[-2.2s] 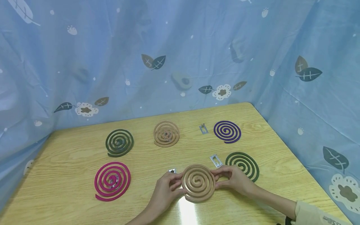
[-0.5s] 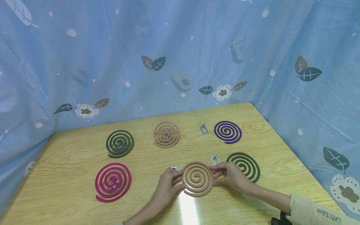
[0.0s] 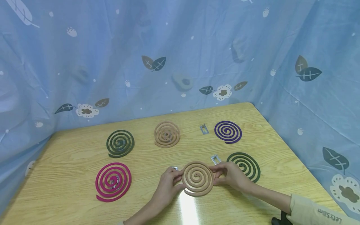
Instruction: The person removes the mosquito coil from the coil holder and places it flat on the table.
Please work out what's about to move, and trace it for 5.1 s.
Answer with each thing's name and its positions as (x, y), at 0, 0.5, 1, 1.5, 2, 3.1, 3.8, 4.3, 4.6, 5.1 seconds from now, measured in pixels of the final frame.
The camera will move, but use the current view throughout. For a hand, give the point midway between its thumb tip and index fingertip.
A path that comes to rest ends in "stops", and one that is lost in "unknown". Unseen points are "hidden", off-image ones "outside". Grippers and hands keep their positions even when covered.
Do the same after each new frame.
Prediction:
left hand: (186, 182) (186, 182) (184, 181) (168, 152) (161, 135) (156, 132) (157, 131) (158, 132) (159, 133) (160, 136)
right hand: (212, 177) (212, 177) (214, 175) (203, 154) (189, 141) (180, 134) (179, 132) (181, 132) (183, 133) (184, 135)

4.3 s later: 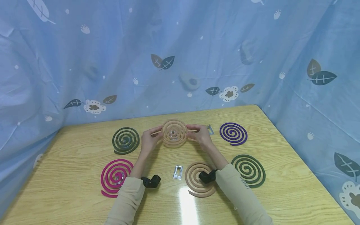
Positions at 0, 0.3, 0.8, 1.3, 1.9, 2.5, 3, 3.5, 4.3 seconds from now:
tan mosquito coil: (174, 133) (175, 134) (176, 136) (178, 137) (181, 138) (185, 139) (187, 140) (191, 140) (193, 141)
left hand: (163, 131) (164, 132) (165, 135) (167, 137) (171, 138) (174, 139) (177, 139) (181, 140) (183, 141)
right hand: (187, 131) (188, 133) (189, 134) (191, 136) (194, 137) (197, 138) (201, 140) (204, 140) (206, 141)

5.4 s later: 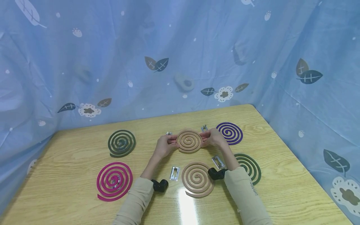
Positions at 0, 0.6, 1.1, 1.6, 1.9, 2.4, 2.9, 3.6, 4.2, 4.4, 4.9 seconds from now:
left hand: (179, 142) (179, 142) (179, 143) (179, 140) (175, 143) (157, 157) (111, 173) (93, 182) (97, 182) stops
right hand: (201, 141) (201, 141) (202, 141) (202, 134) (200, 135) (192, 149) (160, 167) (133, 176) (127, 179) stops

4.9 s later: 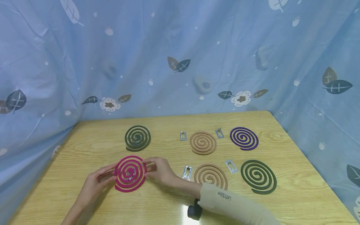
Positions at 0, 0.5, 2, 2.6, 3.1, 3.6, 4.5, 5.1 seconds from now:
pink mosquito coil: (130, 174) (131, 174) (131, 172) (133, 175) (136, 177) (141, 180) (149, 178) (153, 177)
left hand: (117, 173) (116, 173) (117, 174) (118, 177) (121, 179) (125, 181) (134, 179) (139, 180)
right hand: (143, 171) (142, 169) (145, 170) (147, 173) (149, 176) (155, 178) (162, 176) (166, 175)

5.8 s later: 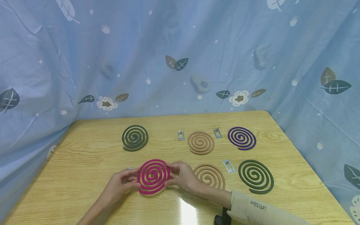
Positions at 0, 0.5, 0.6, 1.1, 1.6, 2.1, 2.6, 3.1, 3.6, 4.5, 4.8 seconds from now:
left hand: (141, 179) (142, 181) (143, 181) (142, 181) (143, 181) (143, 182) (143, 182) (143, 182) (144, 182) (129, 166) (122, 155)
right hand: (165, 176) (167, 177) (167, 177) (168, 177) (168, 177) (168, 178) (168, 179) (168, 179) (168, 178) (172, 156) (167, 147)

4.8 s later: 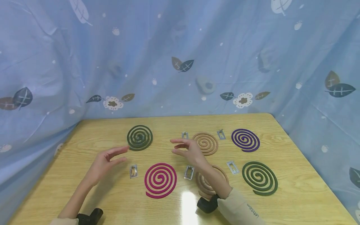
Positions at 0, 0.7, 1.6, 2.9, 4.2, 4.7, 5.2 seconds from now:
dark green mosquito coil: (140, 137) (140, 137) (140, 137) (139, 137) (142, 136) (145, 137) (149, 137)
left hand: (127, 154) (122, 138) (126, 135) (129, 138) (130, 137) (134, 138) (137, 139)
right hand: (172, 147) (156, 133) (156, 129) (151, 135) (154, 136) (158, 137) (161, 137)

